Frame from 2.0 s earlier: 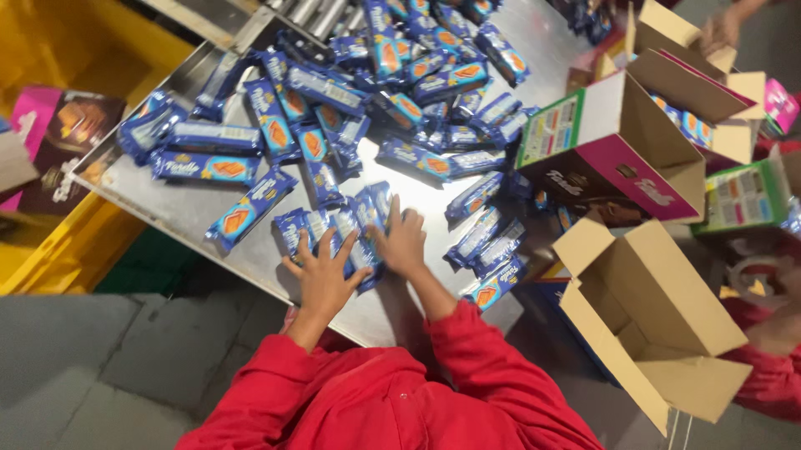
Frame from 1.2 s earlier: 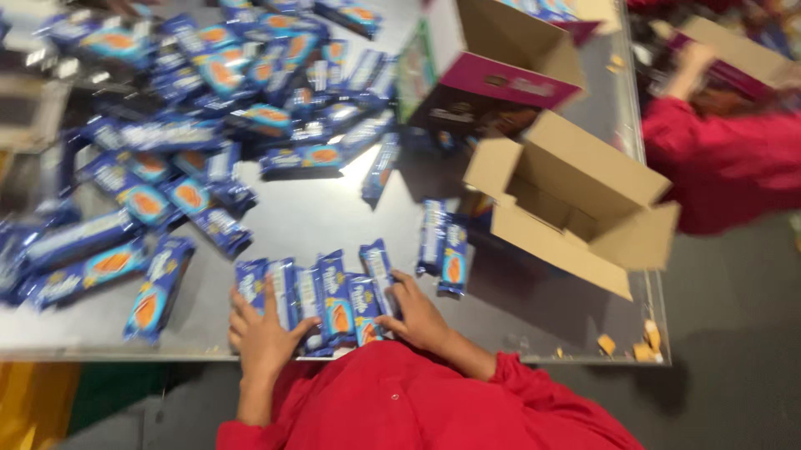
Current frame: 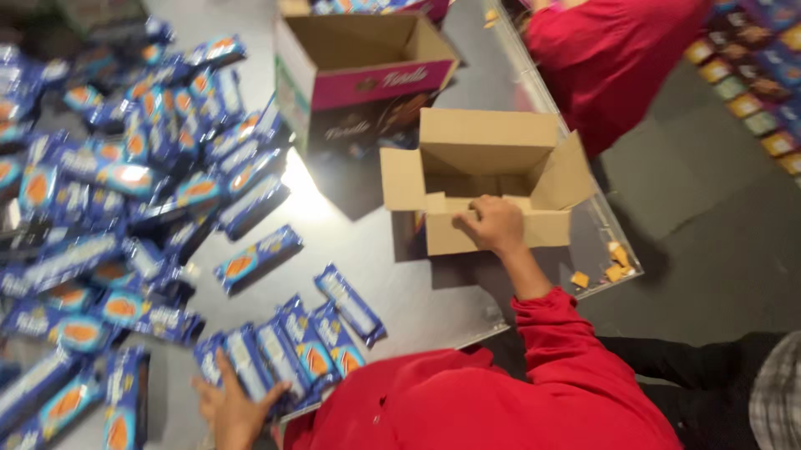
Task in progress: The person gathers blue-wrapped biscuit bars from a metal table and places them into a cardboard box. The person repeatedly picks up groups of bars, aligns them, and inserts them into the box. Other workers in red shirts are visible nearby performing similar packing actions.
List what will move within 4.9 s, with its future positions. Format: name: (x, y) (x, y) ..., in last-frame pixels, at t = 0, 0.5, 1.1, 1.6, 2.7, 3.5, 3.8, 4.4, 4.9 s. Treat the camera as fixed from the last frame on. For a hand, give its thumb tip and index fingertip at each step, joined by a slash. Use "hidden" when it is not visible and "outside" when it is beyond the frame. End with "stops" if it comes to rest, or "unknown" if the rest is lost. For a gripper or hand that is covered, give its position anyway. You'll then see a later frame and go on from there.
blue cardboard box with open flaps: (486, 188) (469, 193) (469, 193) (469, 193) (469, 193) (469, 193) (465, 198) (470, 229) (472, 244)
row of blue biscuit bars: (285, 350) (277, 352) (276, 335) (270, 305) (490, 191) (472, 154) (466, 204) (470, 231) (469, 241)
left hand: (287, 385)/(216, 351) (291, 418)/(221, 359) (293, 396)/(223, 343) (288, 367)/(240, 307) (473, 246)/(474, 190) (468, 164)/(453, 143) (468, 221)/(450, 193) (431, 236)/(432, 223) (446, 260)/(445, 256)
right hand: (452, 214)/(471, 209) (355, 359)/(341, 302) (340, 358)/(332, 297) (326, 337)/(288, 277) (526, 232)/(521, 175) (480, 183)/(482, 137) (471, 230)/(486, 190) (510, 253)/(508, 218) (483, 261)/(483, 255)

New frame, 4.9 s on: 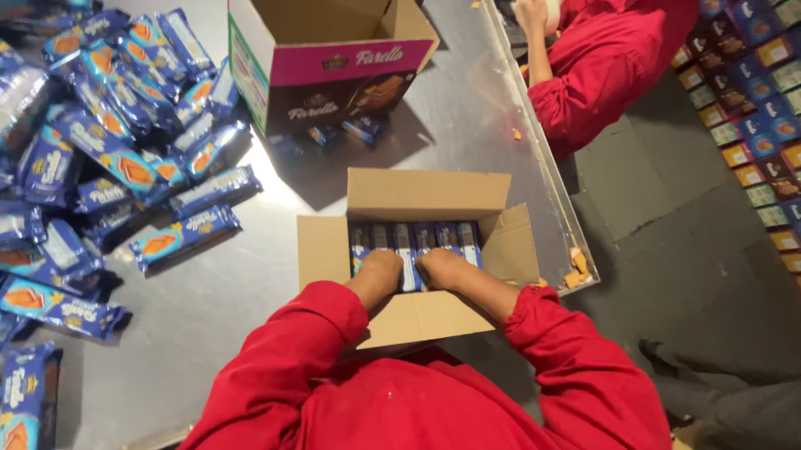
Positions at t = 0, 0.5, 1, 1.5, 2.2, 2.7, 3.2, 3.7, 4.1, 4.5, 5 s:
blue cardboard box with open flaps: (416, 256) (409, 243) (357, 219) stops
row of blue biscuit bars: (413, 252) (405, 240) (347, 236) (347, 236) (347, 236) (347, 236) (347, 236) (347, 236) (347, 236) hidden hidden
row of blue biscuit bars: hidden hidden hidden hidden (44, 374) (120, 341) (118, 358) (136, 345) (111, 370) (261, 238) (377, 179)
left hand: (388, 269)/(388, 265) (386, 280)/(386, 264) (22, 346)/outside outside (124, 378)/(65, 357) (177, 338)/(124, 307) (189, 346)/(127, 313) (177, 385)/(83, 351) (147, 424)/(86, 368) (256, 293)/(237, 220) (373, 207)/(355, 162)
right hand: (424, 274)/(426, 269) (417, 277)/(417, 268) (280, 284)/(260, 248) (193, 313)/(180, 284) (130, 330)/(131, 276) (167, 293)/(186, 253) (304, 340)/(300, 303) (186, 326)/(210, 256) (186, 394)/(156, 325) (340, 282)/(335, 199) (412, 211)/(410, 160)

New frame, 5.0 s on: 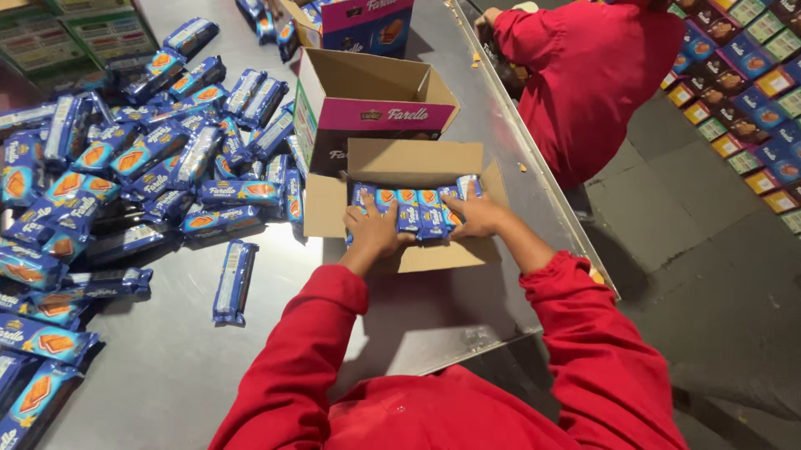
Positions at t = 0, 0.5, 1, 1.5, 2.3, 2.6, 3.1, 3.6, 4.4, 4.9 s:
blue cardboard box with open flaps: (407, 206) (407, 206) (416, 272) (411, 279) (407, 289) (454, 262) (460, 255) stops
row of blue biscuit bars: (416, 210) (415, 218) (419, 280) (415, 278) (408, 281) (455, 273) stops
row of blue biscuit bars: hidden hidden hidden hidden hidden (215, 289) (238, 341) (258, 316) (261, 366) (227, 378)
left hand: (413, 237)/(394, 198) (413, 244)/(397, 212) (418, 306)/(410, 257) (443, 315)/(451, 273) (440, 308)/(462, 292) (273, 282)/(240, 266) (259, 358)/(224, 363) (82, 252)/(24, 233) (266, 384)/(225, 368) (252, 370)/(205, 351)
right hand: (449, 239)/(443, 193) (440, 246)/(437, 211) (468, 298)/(438, 252) (478, 286)/(464, 250) (465, 284)/(464, 272) (501, 276)/(504, 258) (223, 264)/(200, 220) (269, 332)/(262, 300) (291, 414)/(283, 361) (274, 352)/(268, 319)

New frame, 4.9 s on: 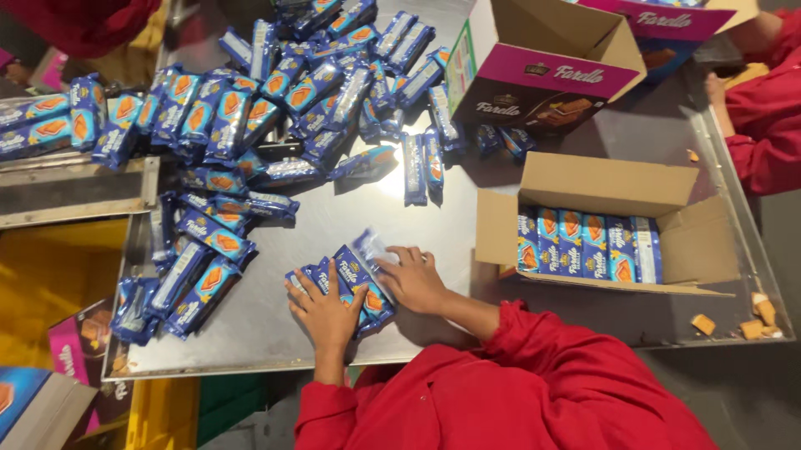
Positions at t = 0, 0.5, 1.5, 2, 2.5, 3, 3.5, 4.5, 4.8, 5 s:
row of blue biscuit bars: (344, 285) (353, 270) (376, 285) (422, 243) (596, 234) (592, 223) (585, 234) (595, 238) stops
row of blue biscuit bars: hidden hidden hidden hidden hidden hidden hidden (334, 186) (356, 242) (340, 262)
blue-wrapped biscuit bar: hidden hidden hidden hidden hidden hidden hidden (402, 150) (460, 181) (471, 191)
left hand: (365, 284)/(330, 257) (375, 296)/(325, 267) (376, 341)/(345, 273) (409, 320)/(393, 254) (590, 263)/(588, 223) (568, 251)/(559, 200) (571, 271)/(575, 228) (363, 191)/(336, 176) (389, 270)/(349, 238) (372, 298)/(346, 267)
right hand: (385, 274)/(385, 243) (406, 270)/(401, 255) (420, 336)/(423, 261) (489, 312)/(497, 234) (642, 279)/(651, 218) (624, 254)/(639, 215) (595, 273)/(607, 225) (365, 207)/(363, 164) (412, 216)/(421, 188) (361, 211)/(363, 185)

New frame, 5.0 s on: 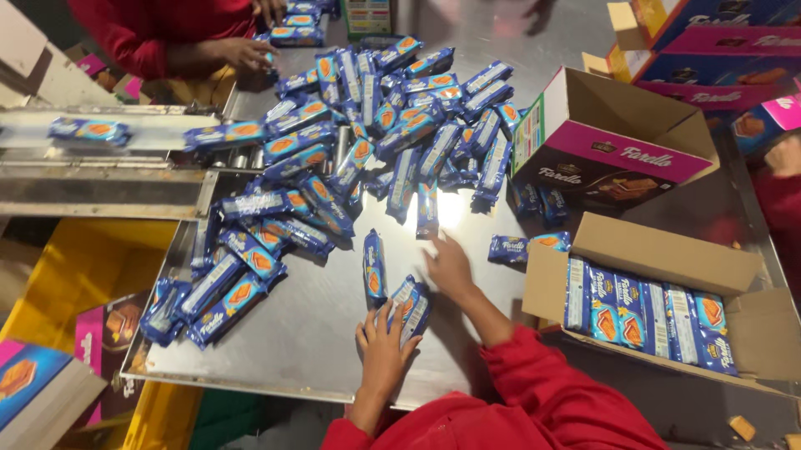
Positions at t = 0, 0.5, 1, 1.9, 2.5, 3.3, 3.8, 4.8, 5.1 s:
row of blue biscuit bars: (394, 297) (383, 339) (379, 340) (365, 313) (372, 326) (397, 319) (666, 272) (659, 267) (662, 274)
left hand: (421, 338)/(400, 303) (398, 359)/(394, 316) (403, 360)/(388, 309) (379, 341)/(323, 317) (385, 382)/(333, 326) (391, 379)/(373, 321) (627, 333)/(639, 268) (644, 305)/(651, 259) (630, 304)/(637, 267)
right hand: (421, 252)/(426, 228) (390, 271)/(383, 238) (428, 245)/(434, 235) (390, 286)/(398, 257) (395, 224)/(399, 193) (429, 342)/(430, 298) (718, 340)/(751, 274) (699, 312)/(714, 267) (629, 318)/(654, 266)

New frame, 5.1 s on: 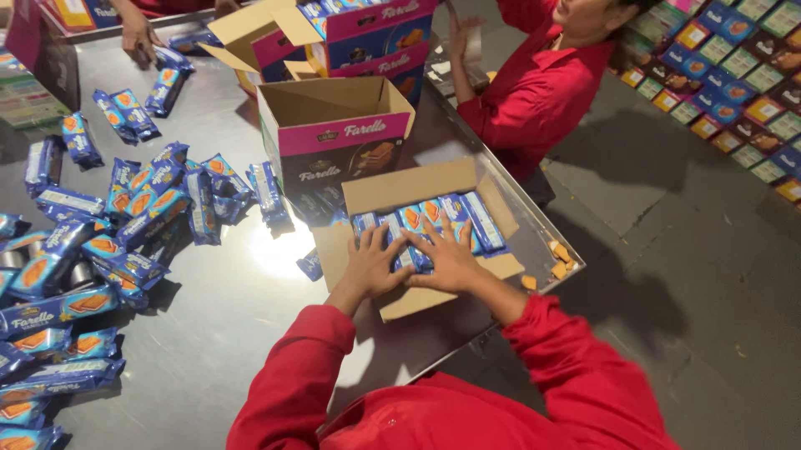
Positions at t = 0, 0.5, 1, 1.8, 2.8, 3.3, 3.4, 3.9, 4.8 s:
blue cardboard box with open flaps: (419, 238) (419, 238) (419, 238) (456, 272) (433, 136) (418, 111) stops
pink and brown Farello box: (335, 140) (335, 140) (335, 140) (335, 140) (170, 298) (170, 423) (181, 416) (233, 403) (313, 339)
row of blue biscuit bars: (425, 233) (438, 250) (443, 260) (457, 276) (433, 133) (418, 101) stops
blue-wrapped biscuit bar: (312, 264) (312, 264) (312, 264) (312, 264) (312, 264) (331, 274) (286, 256) hidden hidden
left hand: (410, 270)/(405, 236) (402, 287)/(385, 247) (370, 289)/(348, 248) (351, 244)/(328, 209) (105, 368)/(110, 357) outside outside outside/(129, 435) (205, 391)/(200, 363)
right hand: (411, 282)/(412, 231) (406, 289)/(407, 229) (403, 295)/(393, 251) (398, 321)/(388, 272) (392, 200)/(376, 153) (335, 269)/(330, 265) (298, 237)/(298, 228) (226, 212)/(255, 186) (384, 272)/(375, 278)

